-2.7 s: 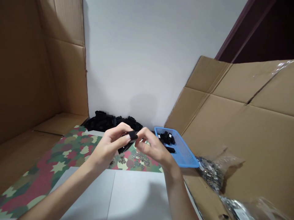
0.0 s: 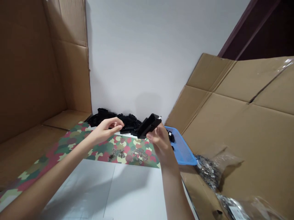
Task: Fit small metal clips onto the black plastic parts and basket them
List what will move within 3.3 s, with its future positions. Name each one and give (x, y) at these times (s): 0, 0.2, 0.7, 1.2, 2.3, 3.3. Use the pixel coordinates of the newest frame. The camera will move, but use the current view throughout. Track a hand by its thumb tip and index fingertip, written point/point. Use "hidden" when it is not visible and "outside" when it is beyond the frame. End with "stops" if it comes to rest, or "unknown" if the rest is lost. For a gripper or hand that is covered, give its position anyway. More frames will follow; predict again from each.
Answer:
black plastic part: (148, 125) (144, 127) (141, 136) (141, 138) (132, 146) (136, 145)
small metal clip: (116, 124) (125, 128) (126, 136) (127, 138) hidden hidden
small metal clip: hidden (114, 168) (100, 195) stops
left hand: (124, 126)/(124, 127) (126, 127)/(124, 127) (128, 136)/(125, 136) (127, 138)/(130, 137) (127, 146)/(136, 138) (127, 147)/(126, 143)
right hand: (145, 133)/(146, 128) (140, 135)/(143, 131) (134, 141)/(137, 134) (132, 144)/(135, 135) (131, 143)/(132, 143) (131, 146)/(131, 142)

